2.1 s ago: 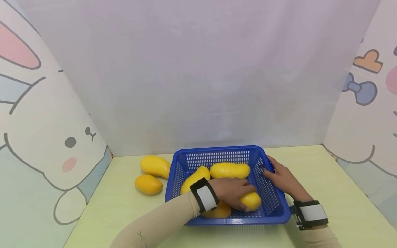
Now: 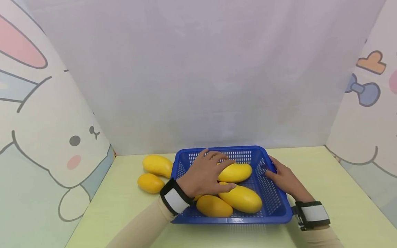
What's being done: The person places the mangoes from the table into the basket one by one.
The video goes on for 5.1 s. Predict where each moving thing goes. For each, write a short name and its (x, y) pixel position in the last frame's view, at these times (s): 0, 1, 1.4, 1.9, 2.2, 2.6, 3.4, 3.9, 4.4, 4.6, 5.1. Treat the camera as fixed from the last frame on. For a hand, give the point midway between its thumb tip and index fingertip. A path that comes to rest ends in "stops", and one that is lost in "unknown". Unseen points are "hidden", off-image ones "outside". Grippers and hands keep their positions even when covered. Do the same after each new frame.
left hand: (236, 172) (209, 164) (202, 163) (191, 163) (188, 165) (181, 166) (174, 168) (163, 167) (162, 170) (162, 171) (162, 175)

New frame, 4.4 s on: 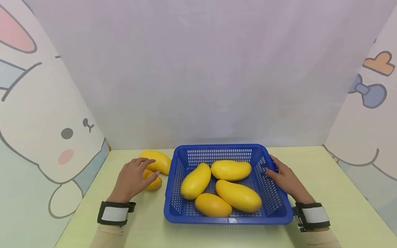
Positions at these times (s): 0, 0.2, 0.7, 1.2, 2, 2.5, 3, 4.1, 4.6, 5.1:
small orange mango: (150, 180) (150, 180) (150, 180) (153, 179) (156, 179) (158, 180) (158, 181) (154, 175) (161, 172) (171, 173)
left hand: (159, 167) (160, 168) (160, 172) (159, 174) (160, 178) (161, 182) (162, 183) (156, 175) (161, 170) (165, 169)

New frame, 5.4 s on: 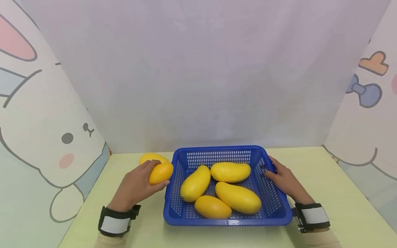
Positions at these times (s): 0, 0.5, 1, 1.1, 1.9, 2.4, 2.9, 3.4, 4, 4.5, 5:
small orange mango: (161, 174) (166, 174) (172, 174) (174, 175) (182, 174) (185, 172) (193, 170) (199, 170) (205, 169) (211, 169) (215, 170)
left hand: (168, 172) (174, 173) (179, 173) (180, 174) (189, 173) (192, 172) (200, 169) (206, 169) (212, 169) (217, 169) (221, 170)

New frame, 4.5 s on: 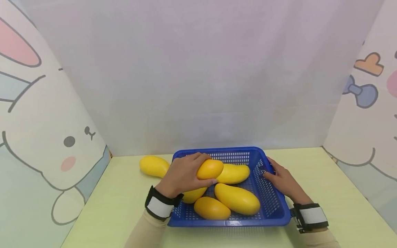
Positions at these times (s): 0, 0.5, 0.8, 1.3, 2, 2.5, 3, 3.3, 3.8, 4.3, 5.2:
small orange mango: (210, 170) (213, 171) (216, 172) (219, 172) (217, 181) (214, 184) (214, 184) (214, 184) stops
left hand: (216, 170) (219, 171) (221, 172) (225, 172) (222, 181) (221, 182) (220, 183) (221, 184) stops

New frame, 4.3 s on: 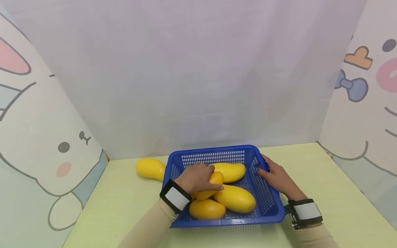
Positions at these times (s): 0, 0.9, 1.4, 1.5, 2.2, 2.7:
left hand: (219, 182) (219, 182) (219, 181) (219, 179) (215, 159) (205, 156)

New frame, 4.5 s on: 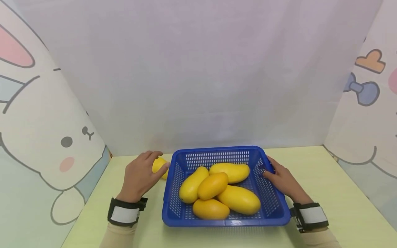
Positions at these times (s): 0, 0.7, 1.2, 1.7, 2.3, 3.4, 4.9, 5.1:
left hand: (169, 160) (160, 163) (159, 163) (160, 165) (162, 167) (167, 169) stops

